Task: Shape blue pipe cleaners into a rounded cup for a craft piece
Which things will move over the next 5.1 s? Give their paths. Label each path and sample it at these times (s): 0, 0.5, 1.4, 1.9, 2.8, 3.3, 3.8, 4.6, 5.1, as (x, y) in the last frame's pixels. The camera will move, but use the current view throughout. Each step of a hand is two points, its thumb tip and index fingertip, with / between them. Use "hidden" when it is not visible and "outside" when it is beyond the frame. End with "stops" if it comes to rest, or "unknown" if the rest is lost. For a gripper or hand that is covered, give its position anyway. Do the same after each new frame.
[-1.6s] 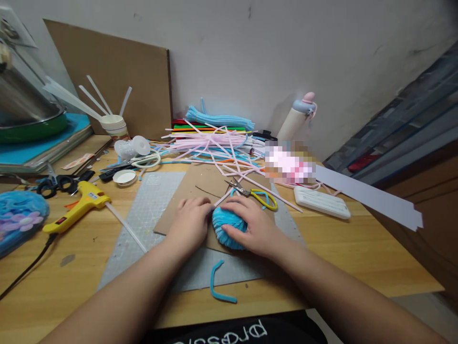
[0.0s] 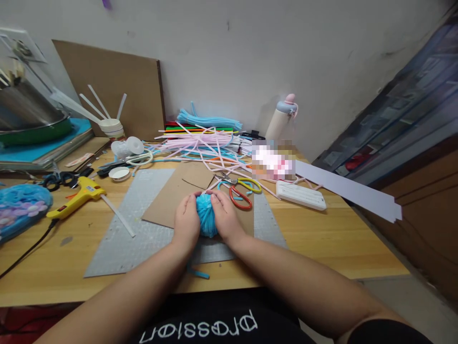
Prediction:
left hand: (192, 195)/(202, 194) (194, 201)/(197, 197) (201, 203)/(208, 184) (215, 229)/(212, 181) (216, 233)/(205, 184) (215, 233)/(205, 187) unknown
right hand: (213, 195)/(206, 193) (201, 215)/(202, 196) (205, 206)/(203, 192) (201, 206)/(198, 198) (181, 195)/(200, 178) (180, 199)/(197, 186) (183, 200)/(198, 185) (182, 194)/(189, 179) (174, 191)/(181, 175)

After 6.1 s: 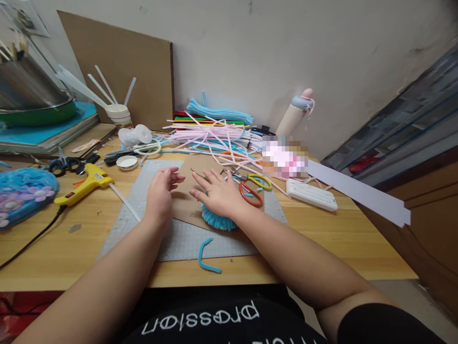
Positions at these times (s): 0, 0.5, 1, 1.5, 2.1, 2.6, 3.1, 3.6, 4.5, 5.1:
blue pipe cleaner cup: (220, 213) (217, 215) (217, 215) (217, 215) (222, 207) (229, 202) (214, 192) (217, 193) (212, 193) (217, 188)
left hand: (168, 170)/(177, 170) (170, 170)/(180, 171) (171, 171)/(180, 171) (163, 172)/(168, 171) (180, 176)/(180, 168) (232, 221)/(232, 184) (198, 169)/(211, 177) (205, 182)/(209, 185) (208, 187)/(202, 176) (212, 185)/(204, 174)
right hand: (189, 191)/(192, 173) (183, 196)/(186, 178) (182, 199)/(186, 180) (183, 198)/(188, 181) (240, 147)/(224, 150) (251, 164)/(242, 172) (228, 181)/(215, 179) (227, 186)/(225, 178) (222, 191)/(219, 182) (220, 192)/(227, 171)

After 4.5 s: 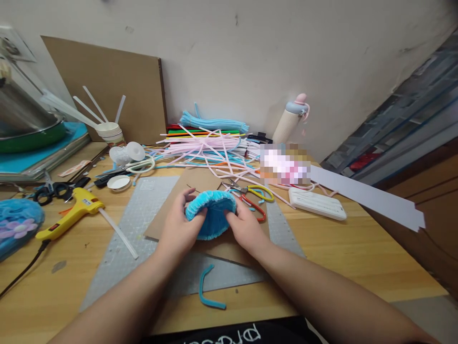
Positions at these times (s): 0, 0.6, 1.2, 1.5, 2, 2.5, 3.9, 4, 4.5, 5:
blue pipe cleaner cup: (211, 214) (216, 209) (213, 218) (212, 220) (211, 220) (214, 203) (215, 221) (217, 218) (213, 222) (209, 221)
left hand: (206, 208)/(199, 194) (210, 206)/(201, 191) (203, 206)/(202, 208) (201, 207)/(201, 209) (206, 205)/(205, 206) (208, 201)/(207, 207) (207, 214)/(207, 210) (206, 211)/(209, 206) (206, 214)/(204, 220) (201, 209)/(199, 217)
right hand: (222, 211)/(218, 200) (219, 214)/(226, 187) (216, 224)/(216, 198) (213, 233)/(213, 201) (211, 234)/(215, 197) (219, 214)/(224, 187) (250, 185)/(243, 184) (242, 193)/(228, 190) (218, 228)/(218, 203) (218, 223)/(216, 203)

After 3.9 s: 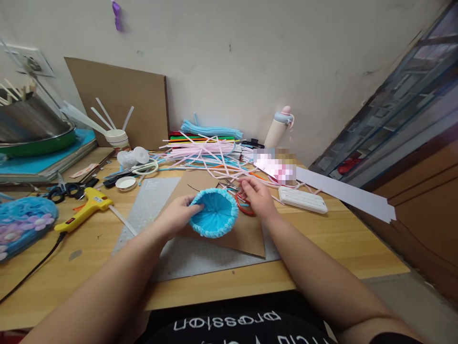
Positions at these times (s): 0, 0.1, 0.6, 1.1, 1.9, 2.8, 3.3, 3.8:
blue pipe cleaner cup: (214, 212) (216, 208) (212, 213) (210, 212) (210, 215) (209, 221) (217, 206) (228, 211)
left hand: (207, 206)/(207, 204) (207, 203)/(209, 202) (206, 207)/(205, 213) (202, 203)/(200, 211) (203, 202)/(200, 207) (200, 201)/(201, 203) (195, 185)/(200, 189) (198, 188)/(206, 192)
right hand: (243, 182)/(237, 182) (237, 187)/(225, 187) (217, 216)/(217, 196) (217, 211)/(215, 196) (214, 213)/(213, 197) (215, 211)/(209, 203) (229, 192)/(220, 191) (229, 196)/(225, 195)

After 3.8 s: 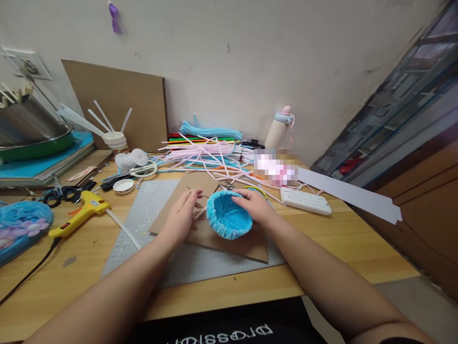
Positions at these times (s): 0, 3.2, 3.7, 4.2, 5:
blue pipe cleaner cup: (229, 214) (226, 227) (230, 228) (233, 228) (232, 221)
left hand: (197, 190)/(206, 193) (206, 212)/(209, 208) (205, 210)/(209, 207) (234, 250)/(232, 203) (242, 248)/(227, 198)

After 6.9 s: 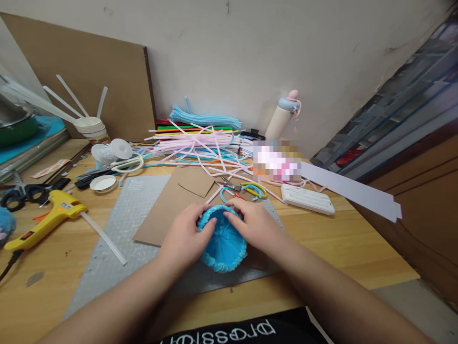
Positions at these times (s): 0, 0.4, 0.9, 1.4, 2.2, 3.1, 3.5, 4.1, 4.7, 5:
blue pipe cleaner cup: (223, 239) (220, 237) (219, 237) (220, 238) (222, 240) (224, 244) (220, 223) (221, 226) (215, 215) (218, 219)
left hand: (214, 217)/(216, 208) (208, 212)/(209, 213) (208, 210)/(211, 210) (210, 211)/(212, 214) (209, 212)/(212, 215) (210, 215)/(211, 219) (205, 211)/(201, 207) (214, 200)/(216, 202) (197, 191)/(207, 194) (208, 194)/(215, 193)
right hand: (228, 213)/(226, 210) (228, 210)/(228, 210) (222, 210)/(219, 207) (221, 211)/(218, 213) (229, 212)/(228, 213) (230, 213)/(230, 219) (224, 211)/(223, 194) (225, 199)/(221, 196) (231, 190)/(209, 195) (229, 192)/(214, 195)

